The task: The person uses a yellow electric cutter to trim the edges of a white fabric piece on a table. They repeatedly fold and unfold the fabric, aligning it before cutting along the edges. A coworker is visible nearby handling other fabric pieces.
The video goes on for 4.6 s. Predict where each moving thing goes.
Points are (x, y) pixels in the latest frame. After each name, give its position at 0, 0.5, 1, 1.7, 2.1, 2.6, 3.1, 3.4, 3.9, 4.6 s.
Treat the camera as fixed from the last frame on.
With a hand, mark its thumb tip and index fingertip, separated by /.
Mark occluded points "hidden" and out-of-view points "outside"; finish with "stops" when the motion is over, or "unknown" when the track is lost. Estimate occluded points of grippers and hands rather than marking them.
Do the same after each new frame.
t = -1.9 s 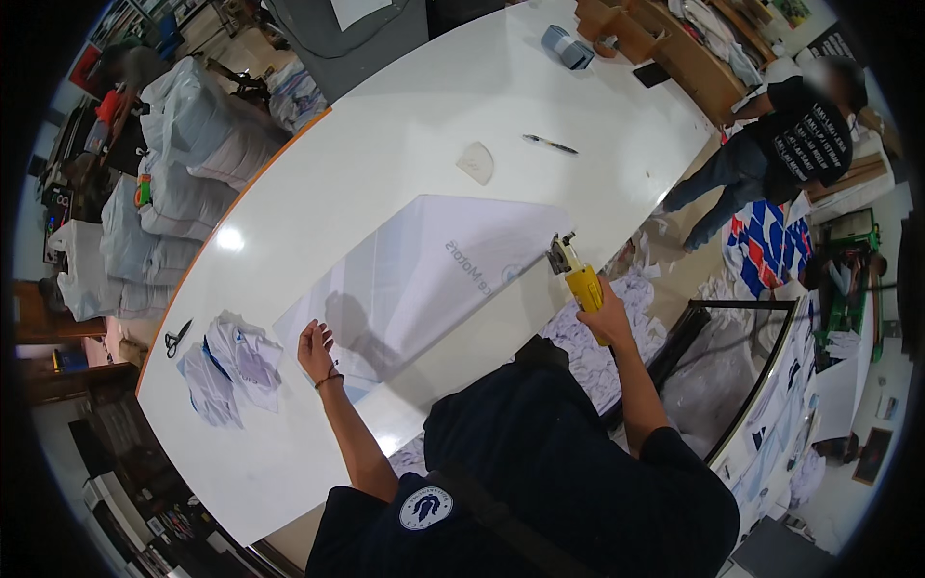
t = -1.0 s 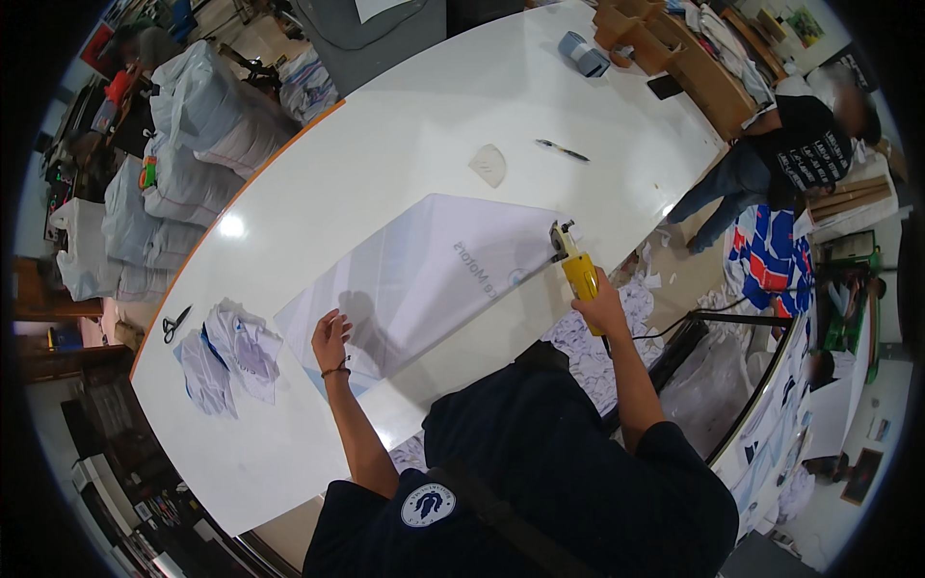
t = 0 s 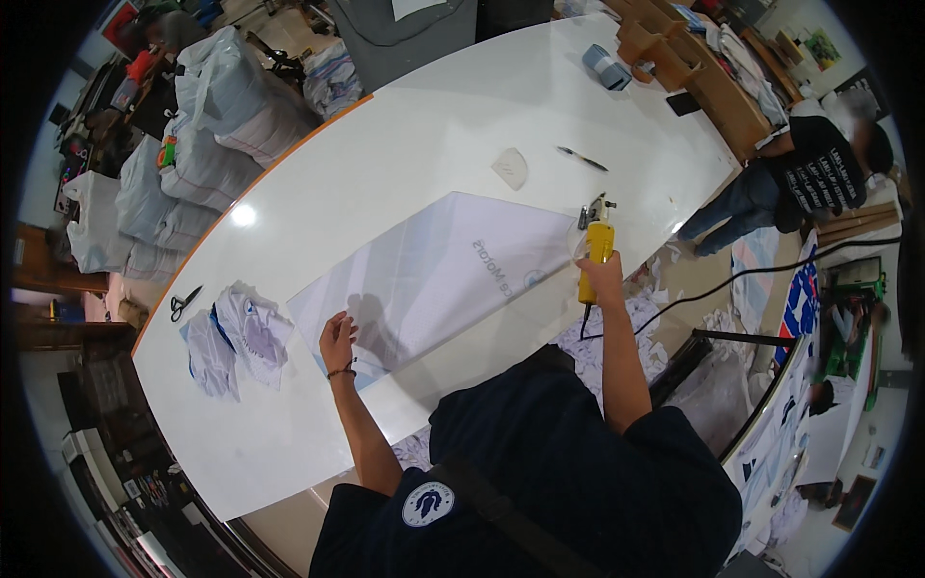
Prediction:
yellow electric cutter: (597, 243) (632, 223) (638, 189) (641, 182) stops
white printed fabric panel: (437, 279) (437, 279) (437, 279) (424, 282) (415, 293) (300, 421) (243, 432) stops
white printed fabric panel: (257, 332) (257, 332) (257, 332) (257, 332) (257, 332) (257, 332) (252, 328) (243, 352) (390, 359) (439, 290)
small white fabric scrap: hidden (583, 237) (578, 237) (596, 201) (547, 246) (479, 309) (464, 315) (447, 325) hidden hidden
left hand: (346, 319)/(345, 312) (412, 300)/(409, 292) (582, 275)/(591, 257) (431, 332)/(404, 325) (495, 319)/(457, 286) (272, 447)/(262, 443) (288, 361)/(276, 354) (288, 351)/(284, 350) (318, 331)/(318, 305) (275, 436)/(259, 414)
right hand: (581, 261)/(601, 254) (623, 227)/(623, 231) (633, 197)/(642, 199) (588, 200)/(592, 183) (495, 298)/(482, 275) (467, 316)/(464, 307) (457, 322)/(456, 309) (429, 341)/(422, 316) (424, 252)/(411, 252) (612, 237)/(604, 221)

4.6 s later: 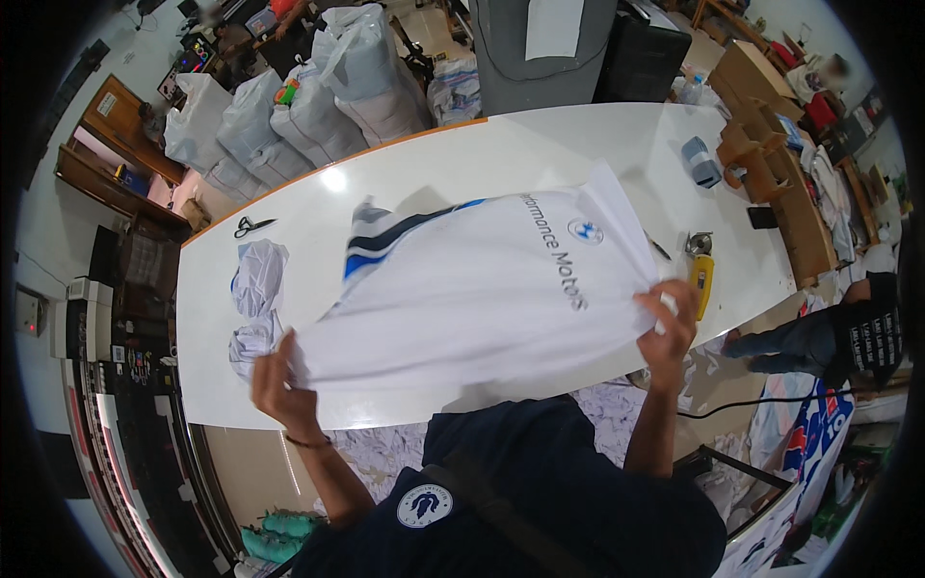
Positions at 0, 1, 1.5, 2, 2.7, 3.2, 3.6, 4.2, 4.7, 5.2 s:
white printed fabric panel: (484, 296) (486, 291) (476, 327) (467, 322) (463, 320) (463, 318) (463, 316) (467, 320) stops
left hand: (291, 357)/(288, 332) (370, 289)/(365, 299) (355, 342)/(353, 345) (356, 327)/(347, 313) (347, 312)/(335, 297) (342, 310)/(335, 298) (338, 316)/(327, 311) (371, 391)/(366, 392) (361, 399)/(349, 401) (357, 404)/(351, 410)
right hand: (647, 312)/(644, 294) (600, 272)/(603, 272) (592, 315)/(595, 313) (552, 288)/(566, 286) (537, 258)/(537, 245) (533, 247)/(535, 238) (534, 243)/(539, 230) (628, 304)/(637, 293) (626, 315)/(634, 306) (628, 304)/(633, 305)

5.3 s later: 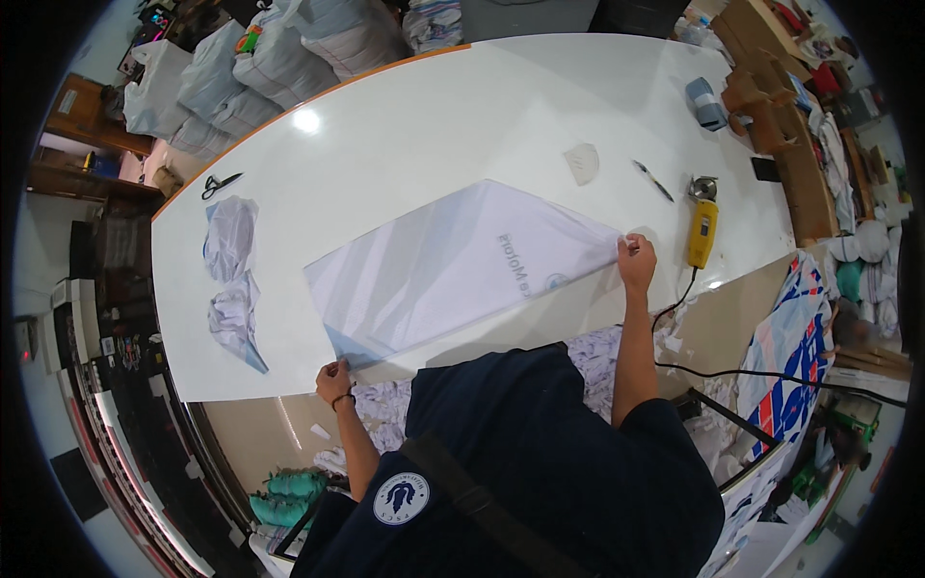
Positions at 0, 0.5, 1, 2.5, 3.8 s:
left hand: (345, 359)/(339, 366) (346, 358)/(343, 367) (347, 350)/(342, 363) (326, 288)/(323, 287) (346, 338)/(329, 340)

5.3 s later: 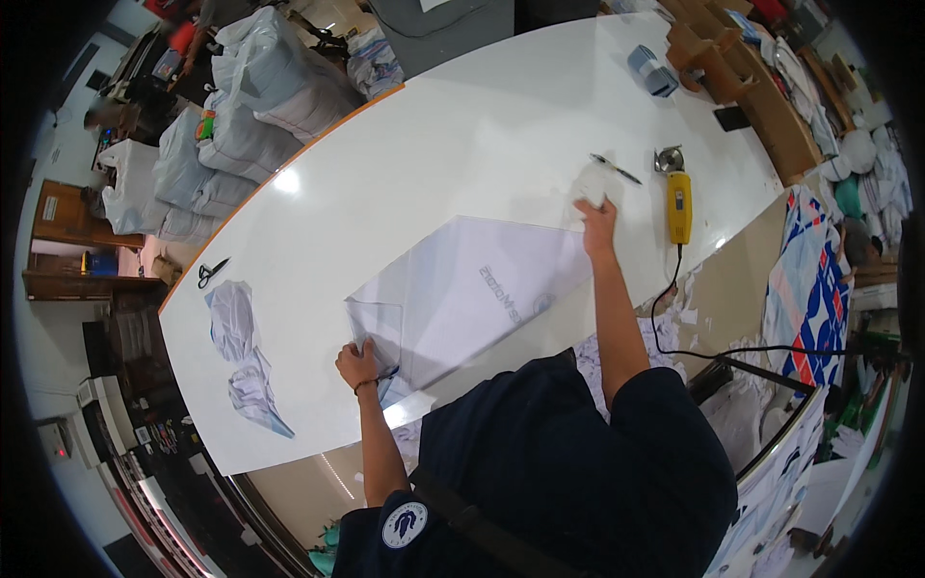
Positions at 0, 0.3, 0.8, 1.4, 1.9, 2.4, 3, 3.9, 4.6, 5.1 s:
translucent curved template: (594, 185) (638, 253) (522, 308) (563, 295) (574, 265) (573, 265) (572, 266) (575, 262) (575, 261) hidden
ballpoint pen: (616, 169) (616, 169) (616, 169) (616, 169) (616, 169) (616, 169) (616, 169) (607, 164) (586, 247) (572, 269)
left hand: (368, 343)/(356, 349) (354, 333)/(339, 335) (526, 320)/(528, 293) (558, 301)/(549, 295) (555, 275)/(549, 269) (552, 272)/(548, 266) (547, 276)/(547, 269) (568, 298)/(573, 280) (588, 297)/(583, 274) (590, 300)/(586, 280)
right hand: (574, 202)/(580, 188) (628, 266)/(628, 243) (522, 347)/(517, 323) (579, 297)/(583, 287) (586, 272)/(590, 271) (580, 276)/(590, 267) (583, 275)/(592, 267) (610, 184)/(620, 172) (581, 257)/(579, 254) (569, 284)/(567, 278)

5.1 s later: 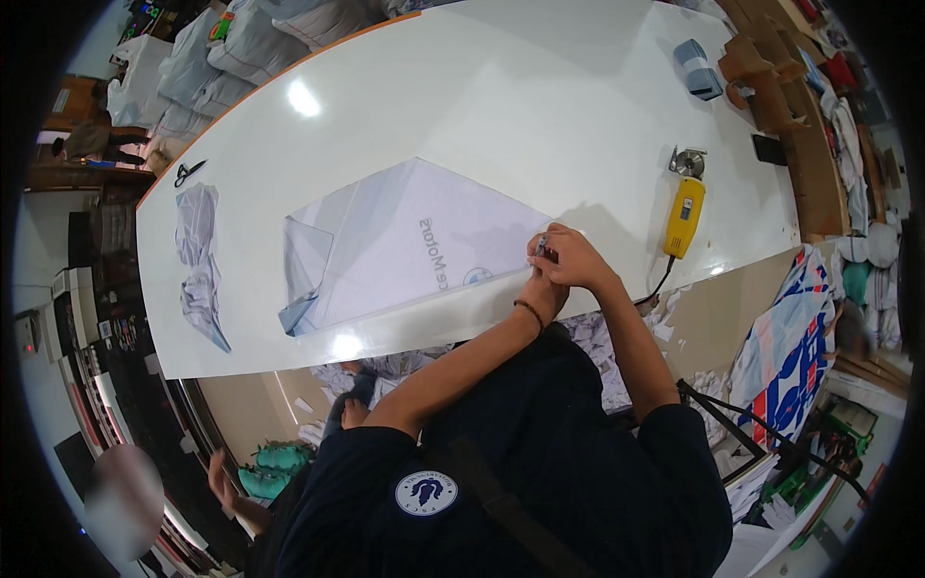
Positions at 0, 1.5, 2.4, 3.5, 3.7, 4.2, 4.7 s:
yellow electric cutter: (684, 211) (684, 211) (627, 305) (551, 316) (552, 313) (546, 299) (546, 284)
translucent curved template: hidden (504, 165) (467, 127) stops
ballpoint pen: (543, 246) (543, 112) stops
left hand: (558, 285)/(561, 263) (495, 161)/(500, 142) (386, 209)/(387, 200) (411, 229)/(415, 220) stops
right hand: (537, 261)/(537, 255) (638, 154)/(667, 149) (603, 336)/(621, 315) (547, 324)/(553, 330) (546, 321)/(553, 326) (543, 305)/(550, 310) (543, 285)/(547, 297)

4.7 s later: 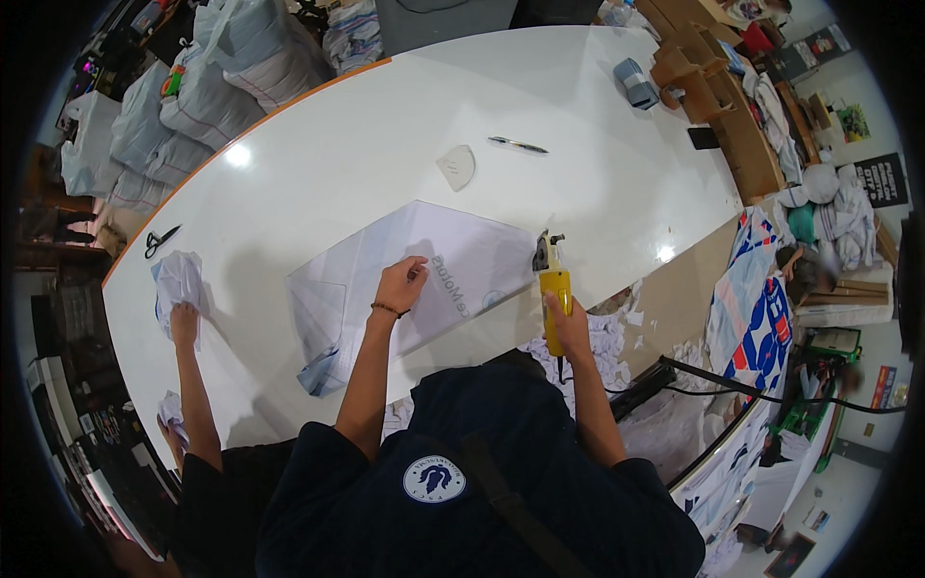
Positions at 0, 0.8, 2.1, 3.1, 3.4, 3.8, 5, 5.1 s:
yellow electric cutter: (555, 292) (559, 305) (560, 278) (620, 194) stops
left hand: (425, 271)/(424, 261) (426, 271)/(424, 260) (423, 270)/(422, 258) (364, 335)/(361, 329) (342, 362)/(338, 360) (336, 348)/(328, 346) (343, 310)/(338, 311) (341, 309)/(337, 310)
right hand: (550, 294)/(552, 304) (557, 313)/(560, 318) (558, 276)/(556, 290) (619, 192)/(619, 204) (616, 189)/(633, 192) (563, 257)/(566, 247) (532, 292)/(541, 307) (533, 290)/(540, 310)

